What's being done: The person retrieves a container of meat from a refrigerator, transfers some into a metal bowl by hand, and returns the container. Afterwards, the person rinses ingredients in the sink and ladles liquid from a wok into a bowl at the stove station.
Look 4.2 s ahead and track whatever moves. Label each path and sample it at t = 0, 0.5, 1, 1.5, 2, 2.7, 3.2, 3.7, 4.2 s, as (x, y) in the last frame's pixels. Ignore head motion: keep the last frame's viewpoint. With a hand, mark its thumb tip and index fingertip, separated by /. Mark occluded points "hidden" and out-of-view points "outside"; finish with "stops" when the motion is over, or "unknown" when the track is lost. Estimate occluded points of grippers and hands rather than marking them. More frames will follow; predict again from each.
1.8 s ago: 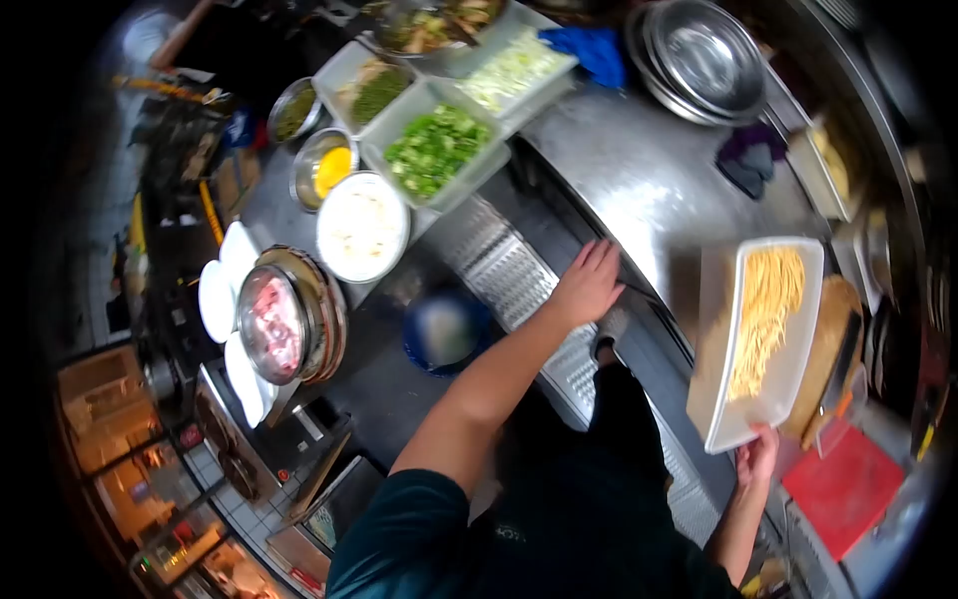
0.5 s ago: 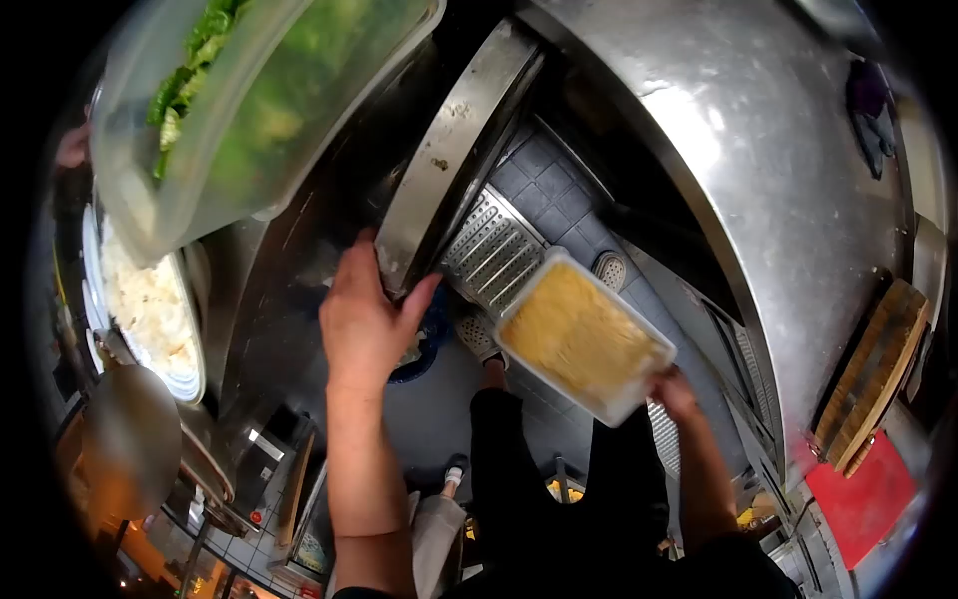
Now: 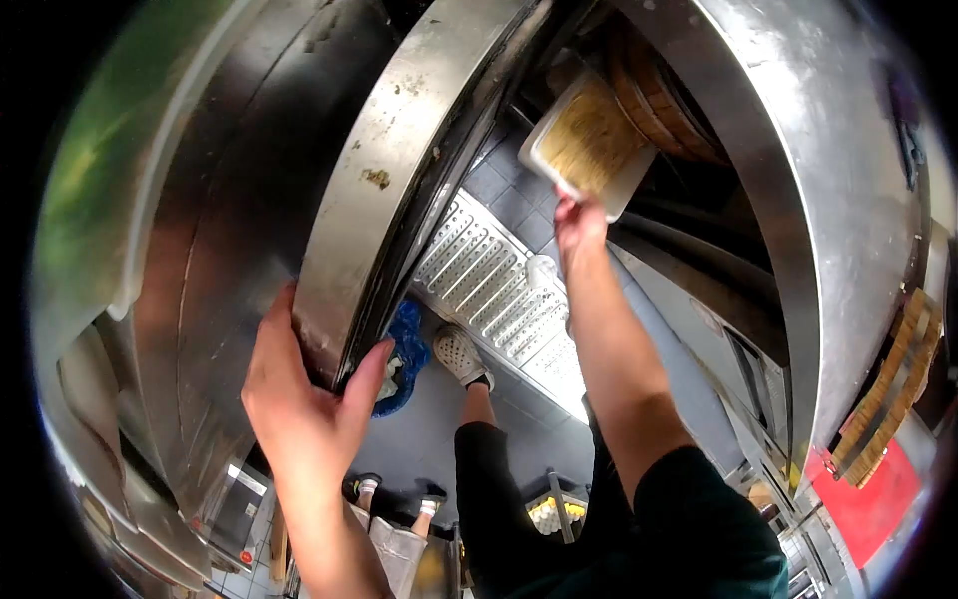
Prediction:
white plastic tub of noodles: (591, 142) (587, 88) hidden hidden hidden hidden hidden hidden hidden
small stainless steel cabinet door: (412, 172) (499, 182) hidden hidden hidden hidden hidden hidden hidden
left hand: (370, 349)/(294, 282) (372, 339)/(298, 288) (593, 353)/(490, 288) (438, 531)/(427, 510) (595, 553)/(574, 538) (628, 575)/(612, 564) (538, 593)/(533, 573) unknown
right hand: (588, 192)/(577, 186) (555, 204)/(550, 207) outside/(655, 581) outside outside outside/(730, 589) (771, 582)/(778, 564) (885, 480)/(915, 441) (887, 471)/(912, 435)

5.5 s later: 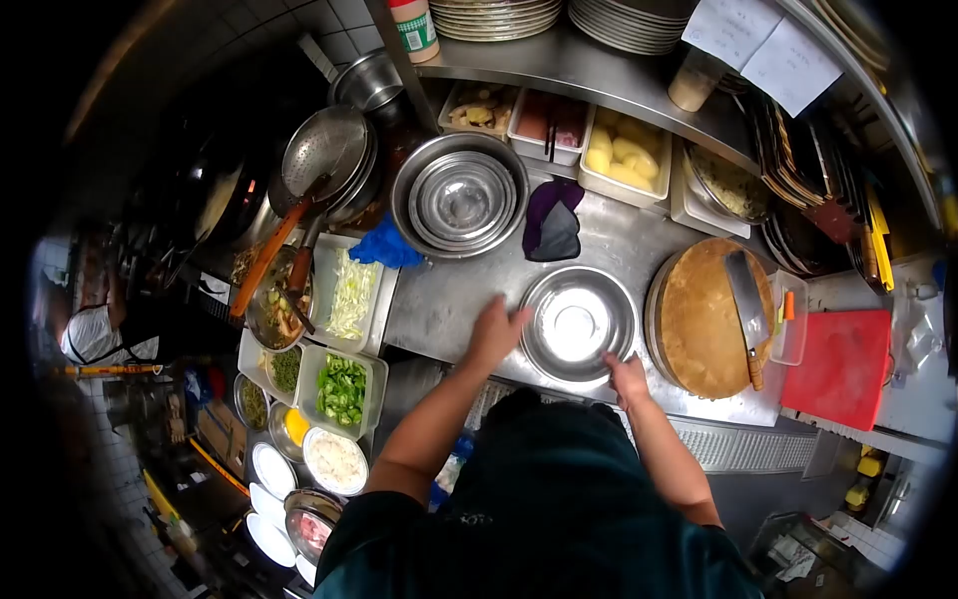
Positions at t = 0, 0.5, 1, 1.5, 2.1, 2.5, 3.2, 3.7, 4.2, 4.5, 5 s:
large nested steel bowls: (578, 322) (581, 327) (606, 358) (603, 353) (654, 377) (729, 447) (737, 554) (778, 552) (813, 529) (836, 497) (850, 428)
small steel bowl: (463, 199) (461, 197) (583, 243) (608, 252) (608, 252) (608, 252) hidden hidden hidden hidden hidden
small steel bowl: hidden hidden (466, 195) (473, 199) (566, 317) (619, 368) hidden hidden hidden hidden hidden
left hand: (510, 304)/(495, 289) (477, 238)/(479, 225) (574, 266)/(571, 237) (500, 213)/(486, 199) (535, 354)/(538, 351) (601, 408)/(617, 383) (752, 512)/(763, 504) (816, 504)/(820, 495) (829, 516)/(829, 510) (848, 494)/(847, 492) (856, 436)/(854, 435)
right hand: (607, 349)/(613, 349) (607, 368)/(611, 360) (624, 398)/(625, 390) (624, 397)/(626, 392) (675, 428)/(675, 417) (727, 499)/(728, 492) (727, 582)/(729, 578) (775, 568)/(773, 567) (816, 546)/(813, 546) (849, 523)/(840, 526) (836, 512)/(833, 516)

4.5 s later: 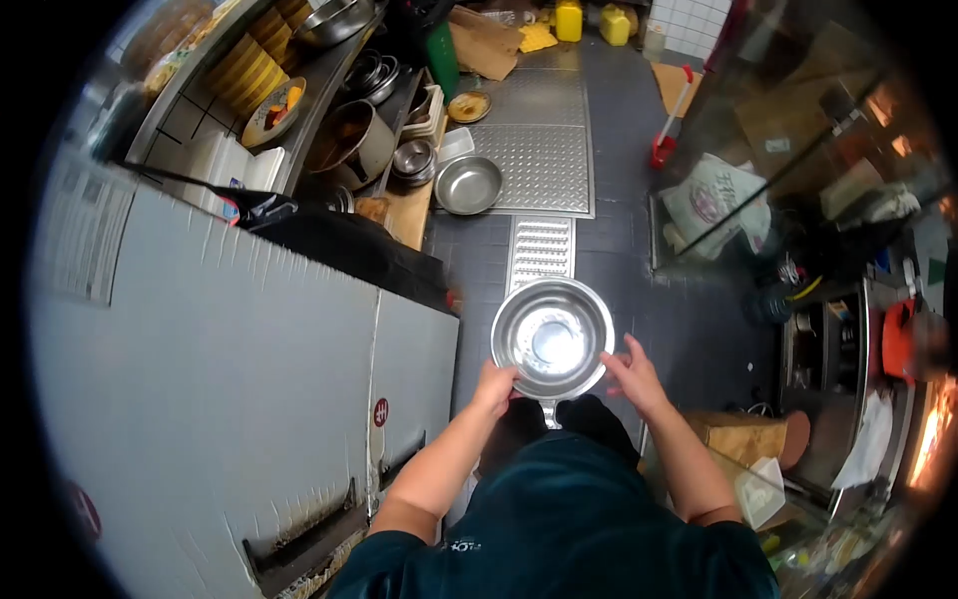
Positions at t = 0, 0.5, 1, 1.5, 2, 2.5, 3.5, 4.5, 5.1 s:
large nested steel bowls: (552, 338) (455, 218) (411, 170) (413, 158) (413, 158) hidden hidden hidden hidden
large grey refrigerator door: (202, 389) (202, 389) (202, 389) (202, 389) (202, 389) (202, 389) (417, 197) (466, 113) (338, 344)
white plastic tub of sliced meat: hidden hidden hidden hidden hidden hidden (125, 443) (105, 364) outside
left hand: (519, 371)/(521, 358) (452, 227)/(453, 227) (413, 172)/(414, 173) (462, 198)/(466, 205) (521, 414)/(522, 424) (606, 512)/(609, 515) (359, 580)/(336, 579) (133, 401)/(119, 402) outside
right hand: (606, 355)/(625, 340) (609, 265)/(623, 256) (618, 272)/(624, 277) (598, 209)/(604, 211) (486, 129)/(481, 119) (344, 522)/(328, 513) (580, 442)/(572, 428) (646, 352)/(646, 340) (548, 488)/(537, 479)

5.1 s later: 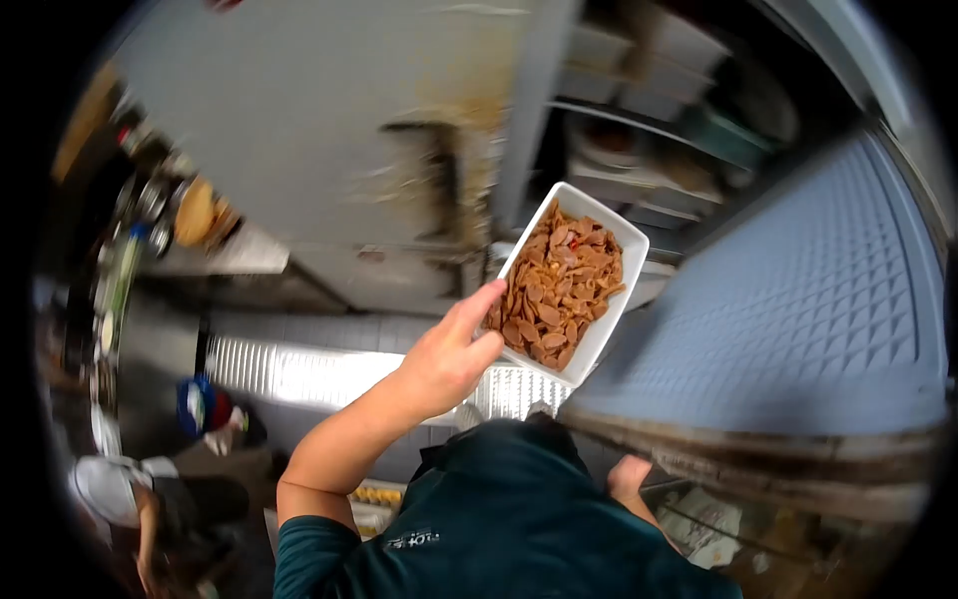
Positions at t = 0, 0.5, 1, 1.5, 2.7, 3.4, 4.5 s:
small steel bowl: hidden (158, 239) (158, 239) (158, 239) (158, 239) (151, 217) (153, 197)
large grey refrigerator door: (786, 314) (616, 188) hidden hidden hidden hidden hidden
white plastic tub of sliced meat: (566, 285) (300, 329) (198, 302) (166, 287) (182, 196) stops
left hand: (484, 345)/(485, 346) (300, 394)/(293, 393) (203, 343)/(197, 344) (159, 318)/(154, 318) (146, 252)/(144, 245) (139, 231)/(142, 225) (139, 213)/(143, 205)
right hand: (619, 448)/(622, 437) (483, 288)/(496, 256) (242, 289)/(247, 289) (172, 288)/(179, 272) (167, 197)/(171, 186) (179, 209)/(179, 184) (173, 197)/(175, 186)

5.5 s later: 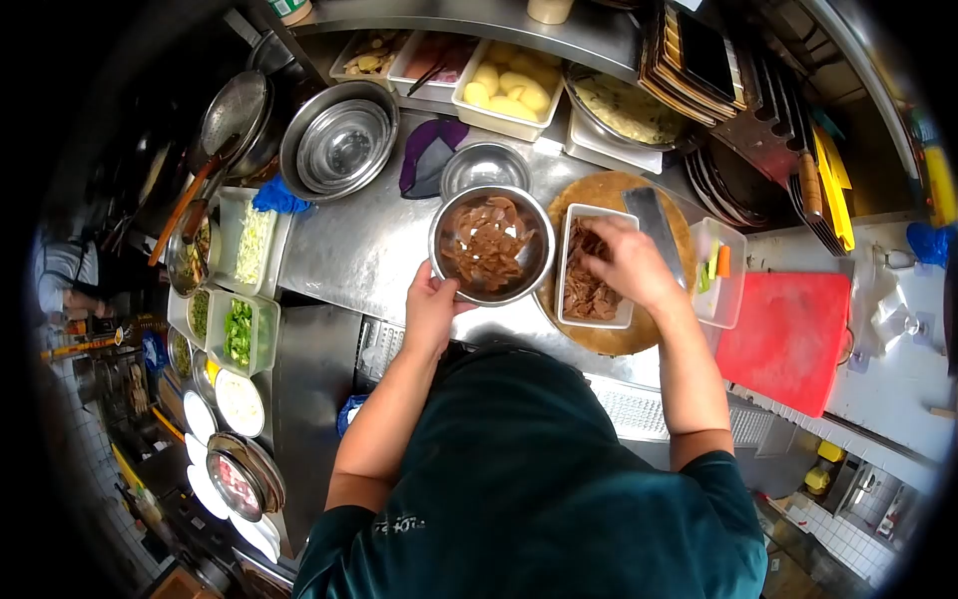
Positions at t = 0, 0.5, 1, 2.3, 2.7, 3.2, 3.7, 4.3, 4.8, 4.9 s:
small steel bowl: (491, 244) (479, 241) (482, 244) (470, 243) (489, 246) (508, 249) (482, 246) (374, 247) stops
white plastic tub of sliced meat: (597, 267) (597, 267) (597, 267) (597, 267) (597, 267) (597, 267) (597, 267) (596, 264) (533, 270) (509, 267)
portion of brown meat slices: (486, 244) (475, 239) (478, 242) (470, 242) (488, 243) (506, 249) (482, 246) (376, 248) stops
left hand: (456, 280)/(454, 257) (447, 278)/(444, 258) (447, 281)/(444, 262) (438, 284)/(434, 259) (451, 283)/(448, 256) (469, 285)/(469, 257) (448, 286)/(445, 262) (366, 283)/(361, 276) (429, 276)/(426, 266) (460, 272)/(461, 258)
right hand: (588, 266)/(587, 220) (596, 292)/(568, 255) (609, 285)/(592, 261) (596, 228)/(596, 215) (561, 255)/(556, 218) (553, 243)/(549, 225) (612, 260)/(611, 236) (633, 286)/(638, 290) (570, 301)/(580, 301) (546, 299)/(557, 299)

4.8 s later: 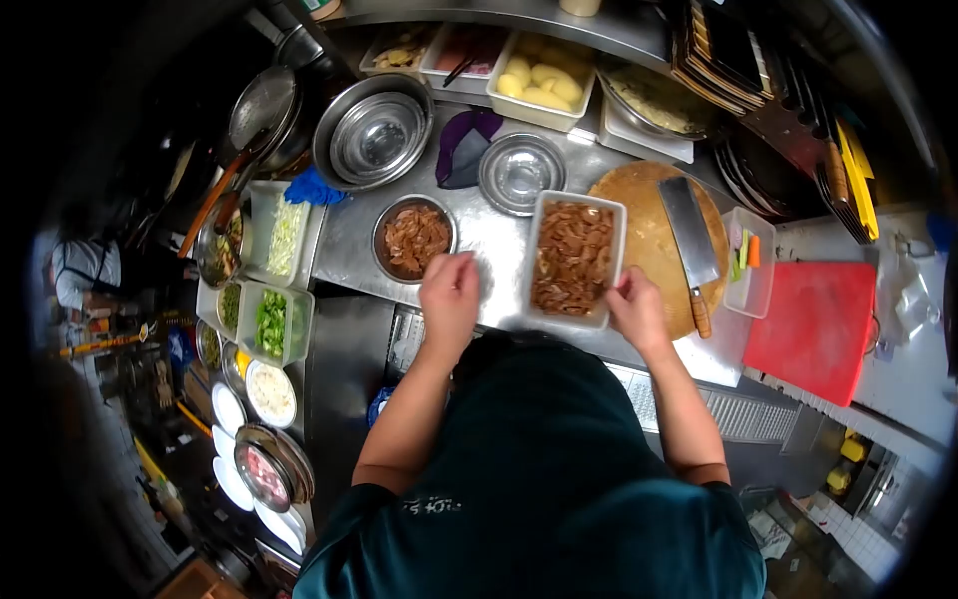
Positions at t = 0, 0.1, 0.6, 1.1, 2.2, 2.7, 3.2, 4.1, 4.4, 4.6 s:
white plastic tub of sliced meat: (573, 259) (552, 256) (517, 274) (581, 304) (750, 439) (788, 451) (808, 432) (925, 428) (929, 394) (931, 419)
left hand: (474, 265)/(471, 255) (505, 260)/(506, 247) (482, 255)/(486, 244) (446, 255)/(445, 246) (752, 439)/(763, 426) (795, 464)/(798, 450) (816, 443)/(817, 430) (924, 435)/(924, 428) (933, 399)/(933, 391) (927, 436)/(927, 422)
right hand: (609, 290)/(619, 290) (587, 288)/(597, 288) (547, 304)/(559, 305) (613, 345)/(621, 346) (801, 479)/(793, 478) (887, 443)/(882, 437) (881, 452)/(878, 444) (823, 528)/(827, 517) (821, 522)/(823, 512) (821, 515)/(818, 510)

